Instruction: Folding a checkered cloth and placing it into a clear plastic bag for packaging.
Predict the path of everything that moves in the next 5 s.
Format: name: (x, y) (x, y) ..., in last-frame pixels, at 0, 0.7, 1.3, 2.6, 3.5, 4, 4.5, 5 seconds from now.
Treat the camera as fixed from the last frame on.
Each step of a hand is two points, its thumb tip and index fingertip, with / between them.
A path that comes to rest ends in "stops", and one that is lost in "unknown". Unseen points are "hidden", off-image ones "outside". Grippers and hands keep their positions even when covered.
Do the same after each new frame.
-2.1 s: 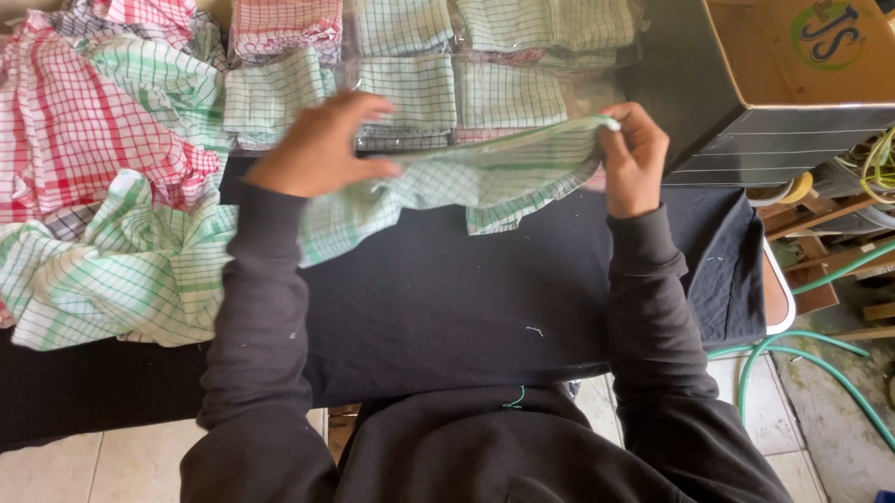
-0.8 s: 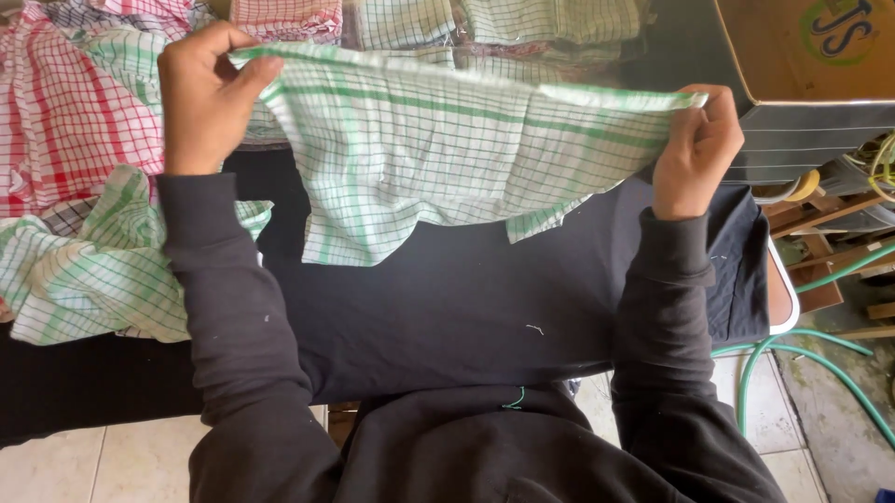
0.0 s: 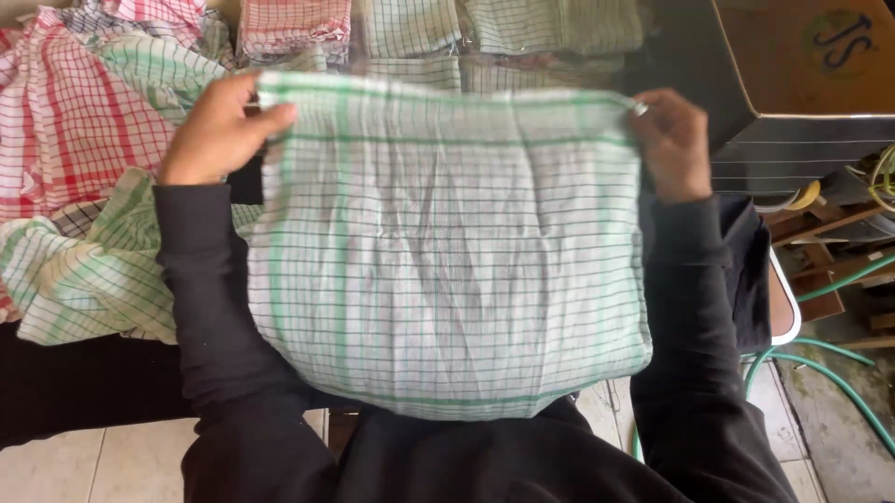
green and white checkered cloth: (450, 245) (443, 234) (447, 264) (439, 242) (441, 247) (444, 250) stops
left hand: (295, 110)/(284, 96) (282, 116)/(290, 112) (295, 243)/(303, 224) (312, 229)/(288, 168) (297, 321)/(309, 310) (277, 315)/(280, 344) (312, 249)/(311, 245) (399, 192)/(409, 176)
right hand: (630, 115)/(632, 110) (607, 118)/(594, 122) (596, 211)/(588, 227) (565, 231)/(582, 192) (594, 287)/(605, 250) (589, 267)/(589, 255) (570, 229)/(574, 234) (488, 213)/(477, 182)

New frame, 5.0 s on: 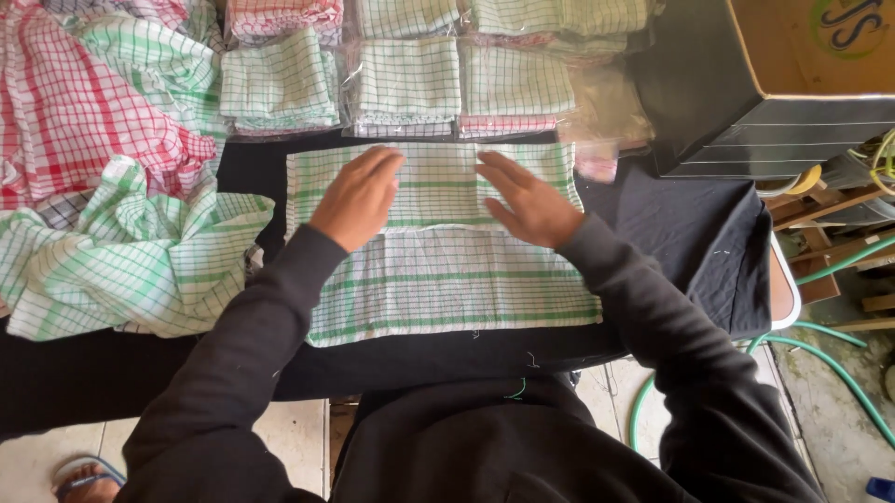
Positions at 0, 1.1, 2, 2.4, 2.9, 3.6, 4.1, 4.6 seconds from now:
green and white checkered cloth: (441, 245) (441, 236) (443, 235) (442, 223) (440, 191) (438, 188) stops
left hand: (396, 179)/(406, 162) (340, 337)/(339, 315) (304, 325)/(293, 335) (296, 282)/(296, 282) (313, 159)/(311, 153) (303, 146)/(301, 142) (301, 154)/(299, 152) (290, 146)/(287, 147)
right hand: (487, 200)/(476, 168) (573, 283)/(559, 267) (608, 316)/(597, 308) (608, 256)/(603, 255) (570, 168)/(572, 154) (579, 141)/(580, 142) (573, 145)/(575, 140) (569, 141)/(572, 137)

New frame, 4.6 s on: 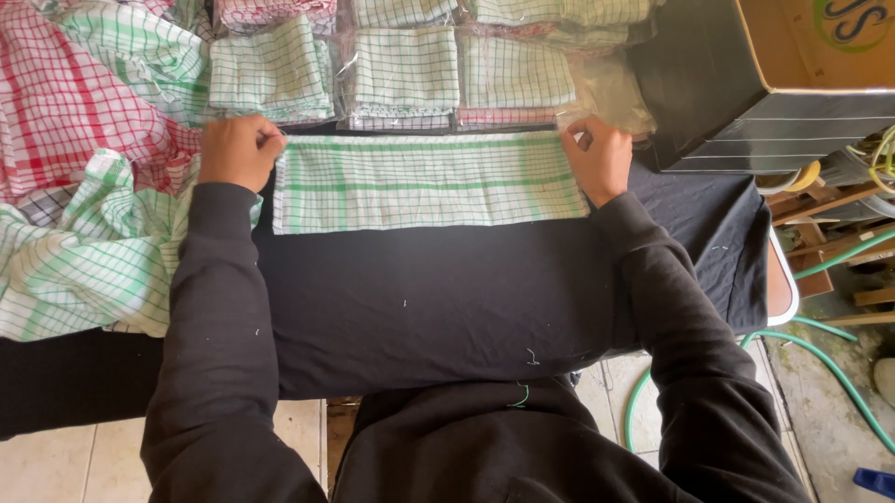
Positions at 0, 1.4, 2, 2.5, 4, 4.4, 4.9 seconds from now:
left hand: (281, 140)/(279, 140) (371, 160)/(382, 146) (344, 175)/(327, 140) (321, 157)/(302, 137) (273, 160)/(284, 129) (307, 146)/(275, 132) (287, 158)/(271, 116)
right hand: (567, 136)/(571, 131) (481, 176)/(470, 147) (529, 167)/(530, 135) (457, 189)/(433, 170) (395, 247)/(370, 215) (394, 247)/(370, 216) (400, 238)/(376, 201)

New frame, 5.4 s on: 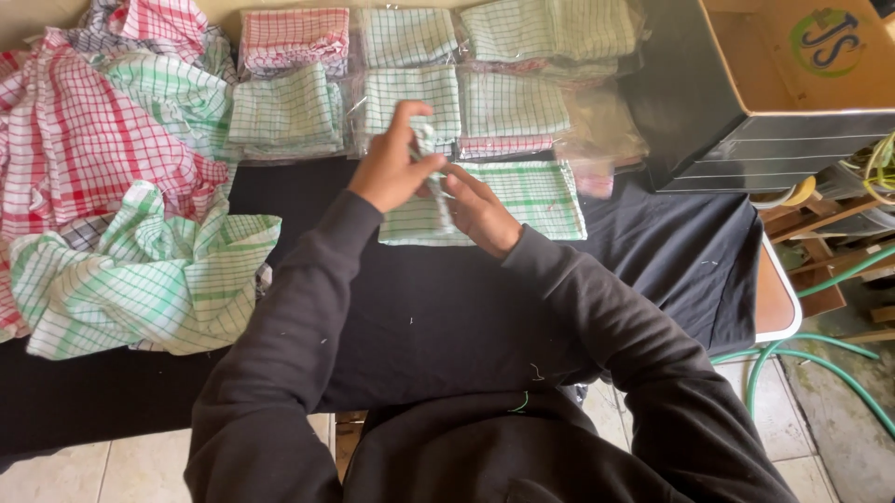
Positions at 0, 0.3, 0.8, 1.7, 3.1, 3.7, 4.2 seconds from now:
green and white checkered cloth: (482, 198) (497, 201) (490, 185) (502, 203) (495, 207) (505, 203) (487, 196)
left hand: (438, 159)/(430, 113) (465, 155)/(474, 121) (431, 223)/(434, 174) (446, 236)/(454, 225) (466, 202)/(459, 177) (461, 161)/(439, 155) (430, 154)/(421, 148)
right hand: (441, 171)/(424, 158) (469, 166)/(470, 154) (524, 148)/(532, 134) (558, 189)/(567, 190) (516, 201)/(529, 164) (466, 251)/(445, 213) (452, 275)/(427, 233)

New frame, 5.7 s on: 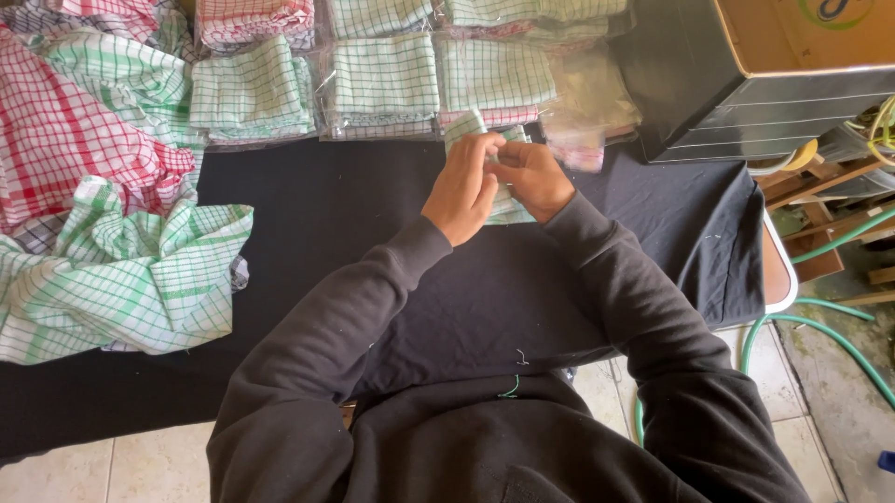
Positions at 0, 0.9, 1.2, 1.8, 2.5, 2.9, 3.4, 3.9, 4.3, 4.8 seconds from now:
green and white checkered cloth: (492, 168) (503, 175) (502, 175) (497, 174) (498, 185) stops
clear plastic bag: hidden hidden hidden hidden (587, 100) (587, 95) (633, 57) (483, 125) (387, 121) (377, 118)
left hand: (486, 177)/(503, 143) (491, 223)/(497, 203) (506, 229)/(510, 203) (516, 245)/(528, 217) (466, 171)/(467, 171) (470, 178)/(469, 173) (469, 171)/(473, 170) (441, 116)/(419, 99) (408, 104)/(396, 125) (393, 91)/(401, 102)
right hand: (476, 164)/(476, 151) (530, 165)/(538, 164) (517, 171)/(540, 161) (491, 185)/(472, 153) (579, 131)/(588, 101) (576, 131)/(599, 96) (624, 92)/(709, 51) (555, 118)/(526, 131) (565, 117)/(525, 116) (464, 194)/(446, 167)

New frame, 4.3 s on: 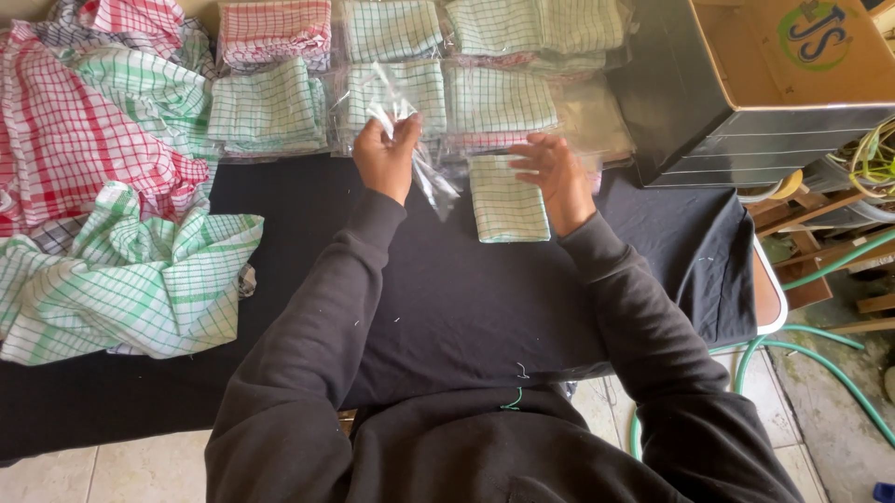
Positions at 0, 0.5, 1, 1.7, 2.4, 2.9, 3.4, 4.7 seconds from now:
clear plastic bag: (399, 137) (392, 133) (474, 169) (434, 183) (431, 114) (425, 119) (441, 121) (387, 108)
left hand: (419, 122)/(407, 141) (408, 109)/(415, 118) (461, 152)/(459, 155) (435, 176)/(433, 174) (403, 98)/(374, 70) (378, 78)/(392, 44) (410, 90)/(426, 55) (353, 81)/(335, 32)
right hand: (568, 139)/(529, 137) (471, 207)/(456, 180) (492, 167)/(497, 167) (489, 180)/(470, 192) (505, 180)/(498, 124) (431, 224)/(417, 153) (475, 166)/(462, 131) (531, 165)/(552, 169)

